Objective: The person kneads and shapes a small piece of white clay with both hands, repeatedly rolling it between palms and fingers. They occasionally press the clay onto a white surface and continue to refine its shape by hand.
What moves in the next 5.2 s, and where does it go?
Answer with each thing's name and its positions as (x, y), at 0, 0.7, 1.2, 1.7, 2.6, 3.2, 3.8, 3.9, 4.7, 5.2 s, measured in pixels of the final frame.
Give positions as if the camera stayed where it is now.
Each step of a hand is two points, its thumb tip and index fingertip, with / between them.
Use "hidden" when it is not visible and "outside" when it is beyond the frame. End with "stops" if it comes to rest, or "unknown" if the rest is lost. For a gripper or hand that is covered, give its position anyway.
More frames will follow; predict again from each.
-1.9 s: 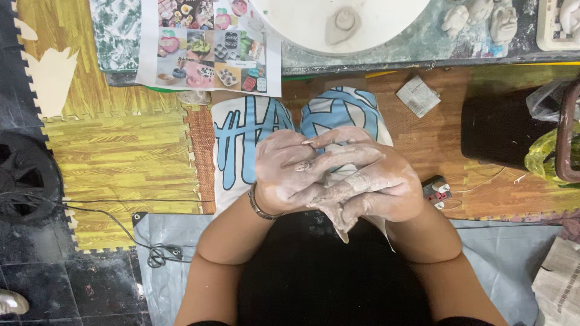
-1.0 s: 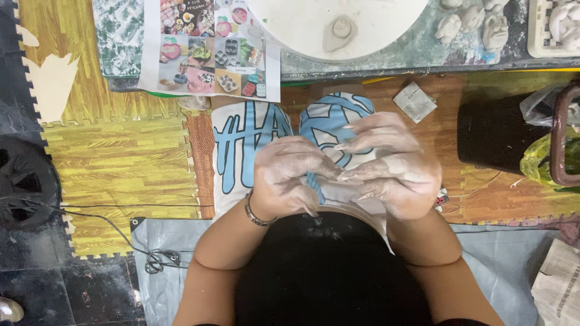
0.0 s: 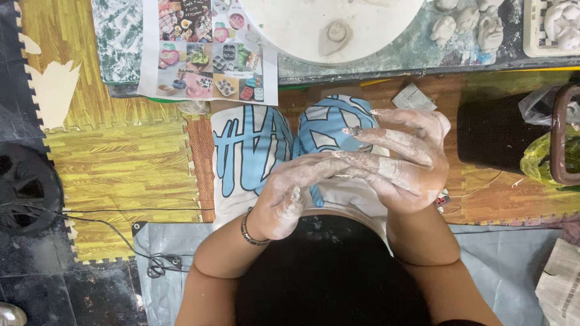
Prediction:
left hand: (297, 196)/(342, 164) (302, 184)/(341, 159) (299, 158)/(344, 149) (302, 155)/(344, 147) (301, 162)/(346, 154) (304, 155)/(342, 153) (305, 162)/(346, 157) (305, 170)/(350, 161) (316, 171)/(354, 158) (312, 170)/(343, 156)
right hand: (351, 170)/(349, 150) (347, 167)/(357, 148) (354, 174)/(369, 155) (352, 178)/(365, 157) (350, 179)/(360, 150) (343, 183)/(358, 155) (346, 178)/(361, 153) (344, 182)/(361, 149) (349, 173)/(366, 137) (348, 172)/(359, 148)

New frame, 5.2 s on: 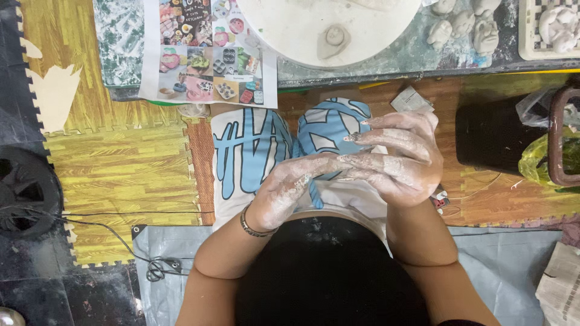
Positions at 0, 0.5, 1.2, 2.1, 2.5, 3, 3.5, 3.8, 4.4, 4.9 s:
left hand: (308, 179)/(338, 165) (298, 174)/(339, 161) (295, 171)/(341, 163) (302, 142)/(332, 125) (300, 119)/(295, 92) (303, 116)/(294, 95) (304, 116)/(297, 95) (303, 116)/(296, 95) (322, 125)/(323, 104) (316, 121)/(313, 110)
right hand: (343, 181)/(353, 157) (339, 176)/(348, 149) (342, 171)/(350, 147) (346, 146)/(356, 128) (342, 119)/(355, 105) (338, 111)/(349, 98) (333, 112)/(354, 103) (336, 108)/(353, 100) (355, 137)/(338, 121) (353, 93)/(362, 87)

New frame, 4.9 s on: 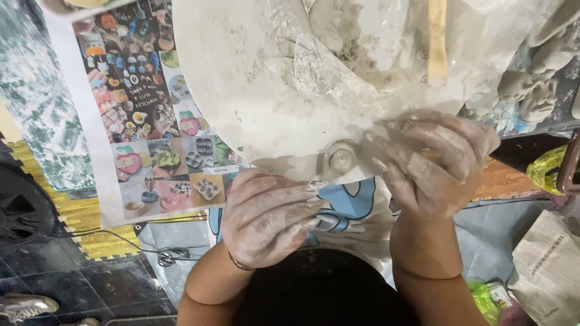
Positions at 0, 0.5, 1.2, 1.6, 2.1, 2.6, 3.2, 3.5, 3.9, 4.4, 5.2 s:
small piece of white clay: hidden hidden hidden hidden hidden hidden (352, 178) (346, 174) (349, 180) (353, 186) (328, 180)
left hand: (315, 221)/(310, 205) (263, 213)/(272, 185) (270, 206)/(280, 181) (269, 203)/(276, 179) (279, 196)/(283, 166) (270, 190)/(274, 160) (328, 182)/(343, 167) (332, 181)/(340, 163) (330, 183)/(341, 173) (345, 197)/(342, 189) (319, 190)/(326, 172)
right hand: (370, 159)/(384, 149) (375, 134)/(393, 119) (381, 134)/(402, 127) (398, 126)/(436, 119) (406, 72)/(414, 61) (410, 66)/(411, 65) (376, 180)/(399, 175) (363, 188)/(388, 182) (362, 195)/(389, 192) (373, 171)/(399, 147) (349, 228)/(368, 181)

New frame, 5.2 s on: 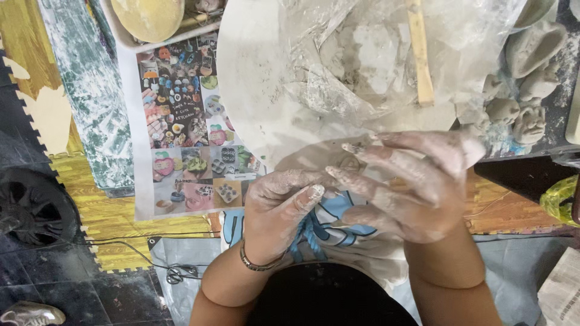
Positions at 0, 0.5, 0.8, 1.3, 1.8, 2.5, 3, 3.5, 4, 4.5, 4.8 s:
small piece of white clay: (324, 186) (328, 185) (331, 219) (336, 289) hidden hidden hidden hidden hidden (338, 308) (330, 306)
left hand: (316, 193)/(322, 178) (324, 193)/(322, 182) (319, 206)/(331, 208) (305, 325)/(337, 262) outside/(354, 284) (279, 308)/(352, 245) (266, 315)/(345, 245) (270, 306)/(341, 248) (276, 314)/(343, 260) (287, 322)/(349, 253) outside/(351, 256)
right hand: (339, 224)/(353, 182) (337, 250)/(334, 186) (381, 292)/(370, 204) (358, 310)/(364, 298) (366, 290)/(365, 283) outside/(385, 303) outside/(345, 310) outside/(344, 311) outside/(341, 314) (333, 324)/(341, 320) (330, 310)/(344, 305)

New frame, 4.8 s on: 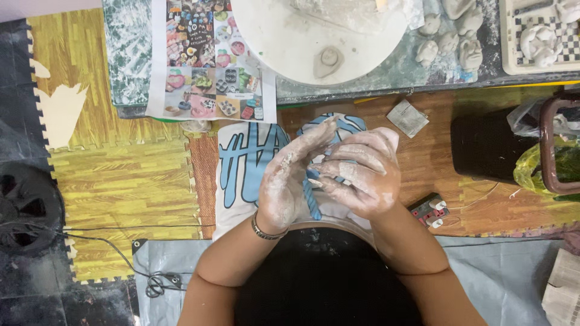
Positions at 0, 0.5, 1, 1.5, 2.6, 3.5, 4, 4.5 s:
right hand: (317, 180)/(324, 161) (319, 177)/(328, 152) (321, 178)/(326, 159) (324, 178)/(333, 165) (317, 187)/(326, 168) (312, 180)/(311, 162) (315, 187)/(318, 171) (311, 192)/(320, 171)

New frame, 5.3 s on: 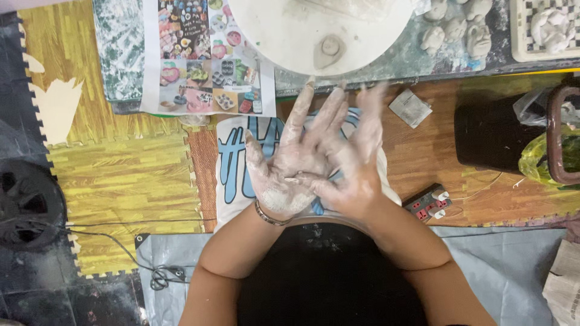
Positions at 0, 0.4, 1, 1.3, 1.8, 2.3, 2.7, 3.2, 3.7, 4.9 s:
small piece of white clay: (297, 177) (312, 166) (298, 169) (292, 170) hidden hidden hidden (280, 176) (282, 164) (280, 176)
left hand: (244, 134)/(310, 86) (240, 149)/(309, 92) (234, 147)/(299, 86) (234, 144)/(293, 84) (236, 137)/(281, 82) (226, 133)/(264, 84) (224, 134)/(260, 80) (221, 141)/(263, 85) (217, 137)/(261, 80) (224, 137)/(283, 86)
right hand: (302, 174)/(316, 128) (305, 172)/(358, 90) (319, 185)/(355, 142) (305, 207)/(309, 190) (298, 216)/(283, 203) (294, 225)/(284, 221) (292, 229)/(290, 212) (297, 227)/(305, 200) (298, 221)/(310, 191) (297, 218)/(290, 194)

